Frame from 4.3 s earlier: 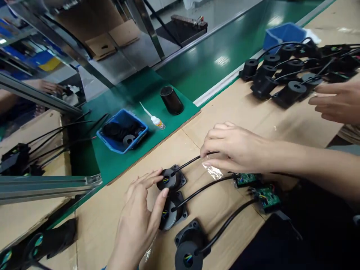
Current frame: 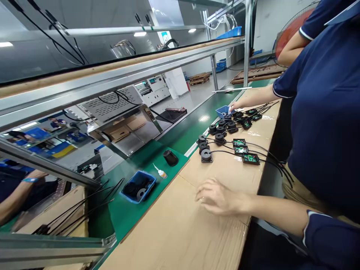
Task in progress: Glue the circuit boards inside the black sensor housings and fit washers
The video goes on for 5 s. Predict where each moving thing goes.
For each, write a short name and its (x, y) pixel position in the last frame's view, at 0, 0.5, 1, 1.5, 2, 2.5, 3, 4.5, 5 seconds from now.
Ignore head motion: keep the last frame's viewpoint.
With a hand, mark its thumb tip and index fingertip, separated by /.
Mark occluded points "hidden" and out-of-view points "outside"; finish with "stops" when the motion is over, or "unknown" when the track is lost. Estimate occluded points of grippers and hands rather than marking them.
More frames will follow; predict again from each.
black sensor housing with green board and cable: outside outside outside outside outside outside outside (124, 251) (125, 250)
right hand: (203, 204)/(198, 201) (203, 208)/(200, 210) (203, 215)/(201, 214) outside outside unknown

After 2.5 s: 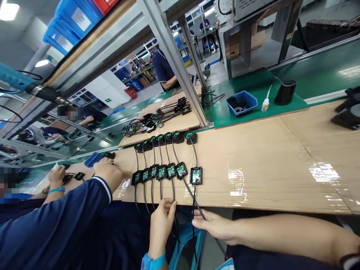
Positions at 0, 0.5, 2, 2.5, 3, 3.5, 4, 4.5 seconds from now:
black sensor housing with green board and cable: (191, 138) (191, 138) (217, 132) (219, 131) (249, 137) (269, 136) stops
black sensor housing with green board and cable: (178, 137) (178, 137) (206, 138) (211, 138) (244, 148) (263, 152) stops
black sensor housing with green board and cable: (169, 138) (168, 138) (200, 145) (204, 146) (239, 160) (258, 170) (270, 169) (276, 164)
left hand: (177, 199)/(174, 202) (166, 141)/(162, 138) (205, 132)/(206, 133) (209, 123)/(215, 124) (236, 129)/(241, 131) (252, 180)/(247, 144) (275, 182)/(261, 150) (272, 174)/(284, 160)
right hand: (189, 223)/(189, 213) (181, 208)/(183, 216) (323, 177)/(299, 188) (341, 166)/(303, 174) outside outside (329, 166)/(332, 156) (296, 160)/(293, 156)

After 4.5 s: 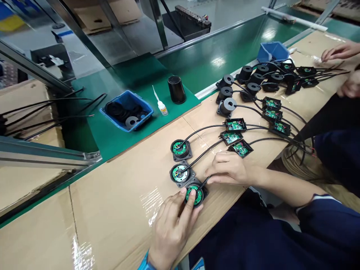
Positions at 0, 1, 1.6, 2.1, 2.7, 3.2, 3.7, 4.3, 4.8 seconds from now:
black sensor housing with green board and cable: (181, 149) (181, 149) (180, 150) (174, 151) stops
left hand: (195, 204)/(197, 191) (184, 180)/(183, 174) (179, 155)/(177, 146) (175, 157)/(173, 154) (116, 110)/(109, 104) (122, 111)/(113, 108) (127, 115)/(121, 109) (119, 103)/(112, 101) (151, 202)/(143, 197)
right hand: (207, 184)/(204, 176) (182, 162)/(184, 159) (181, 138)/(186, 139) (173, 136)/(175, 134) (158, 110)/(161, 105) (122, 117)/(124, 109) (121, 116)/(124, 108) (115, 113)/(119, 104) (131, 179)/(133, 173)

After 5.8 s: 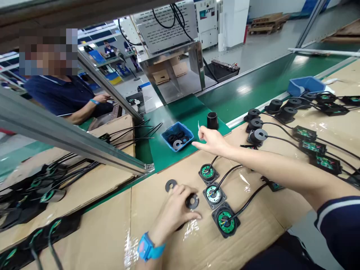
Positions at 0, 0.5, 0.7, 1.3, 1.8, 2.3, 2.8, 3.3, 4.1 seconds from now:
black sensor housing with green board and cable: (226, 221) (226, 221) (226, 221) (226, 221) (226, 221) (227, 220) (238, 240) (239, 244) (239, 245)
small white glue bottle: (201, 134) (204, 136) (225, 150) (241, 149) (241, 148) (256, 165) (272, 193) (280, 217) (276, 220)
black slotted washer: (192, 201) (182, 189) (184, 191) (184, 191) (191, 190) stops
black slotted washer: (180, 225) (180, 225) (178, 217) (189, 212) (197, 210) stops
left hand: (200, 212)/(195, 193) (186, 188)/(182, 184) (188, 213)/(174, 206) (193, 203)/(180, 195) (194, 194)/(183, 175) (237, 227)/(220, 211) (243, 239)/(233, 221) (244, 243)/(239, 252) (246, 244)/(241, 260)
right hand: (192, 145)/(196, 139) (198, 141)/(204, 141) (217, 155)/(220, 157) (248, 146)/(246, 148) (248, 144)/(248, 148) (268, 156)/(258, 165) (274, 189)/(269, 195) (268, 234)/(278, 222) (263, 245)/(281, 227)

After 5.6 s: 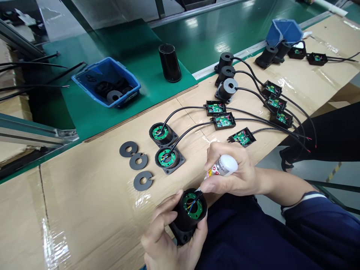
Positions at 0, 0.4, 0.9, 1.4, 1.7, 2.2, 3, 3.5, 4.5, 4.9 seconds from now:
black sensor housing with green board and cable: (162, 133) (162, 133) (162, 133) (162, 133) (162, 133) (162, 133) (162, 133) (162, 133) (154, 132) (155, 133)
black sensor housing with green board and cable: (169, 158) (169, 158) (169, 158) (159, 171) (161, 172) (160, 172) (160, 172) (167, 165) (169, 161) (169, 161)
black sensor housing with green board and cable: (191, 210) (189, 205) (189, 196) stops
small white glue bottle: (221, 168) (216, 155) (200, 122) (187, 121) (185, 125) (186, 124) (188, 137) (195, 113) (171, 84) (170, 87)
left hand: (197, 210)/(179, 219) (197, 206)/(173, 204) (175, 178)/(149, 161) (168, 167)/(156, 162) (170, 167)/(158, 167) (169, 173)/(155, 158) (167, 174)/(158, 156) (172, 170)/(153, 149) (160, 138)/(148, 124) (160, 139)/(149, 123)
right hand: (195, 195)/(225, 176) (193, 172)/(213, 164) (186, 106)/(200, 127) (165, 127)/(194, 132) (163, 139)/(192, 138) (163, 136)/(194, 137) (160, 155)/(188, 144) (187, 94)/(198, 119) (154, 80)/(182, 96) (151, 92)/(179, 100)

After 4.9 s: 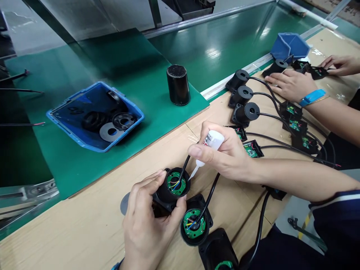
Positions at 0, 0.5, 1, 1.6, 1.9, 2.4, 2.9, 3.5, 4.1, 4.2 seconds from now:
black sensor housing with green board and cable: (174, 186) (175, 186) (177, 188) (175, 186) (176, 186) (180, 182) stops
small white glue bottle: (209, 146) (210, 145) (212, 147) (216, 148) (217, 150) (198, 111) (159, 111) (163, 117) stops
black slotted washer: hidden hidden hidden hidden hidden hidden (138, 268) outside outside outside
left hand: (180, 191)/(166, 176) (182, 195)/(167, 174) (185, 194)/(177, 176) (181, 195)/(168, 173) (180, 193)/(168, 171) (185, 188)/(176, 168) outside/(116, 262) outside outside/(238, 264) outside/(236, 261)
right hand: (183, 158)/(212, 152) (183, 157)/(207, 153) (182, 162)/(209, 157) (186, 164)/(214, 157) (189, 169)/(215, 161) (195, 108)/(189, 110) (155, 123)/(152, 106) outside/(251, 261) outside/(254, 261) (265, 269)/(253, 259)

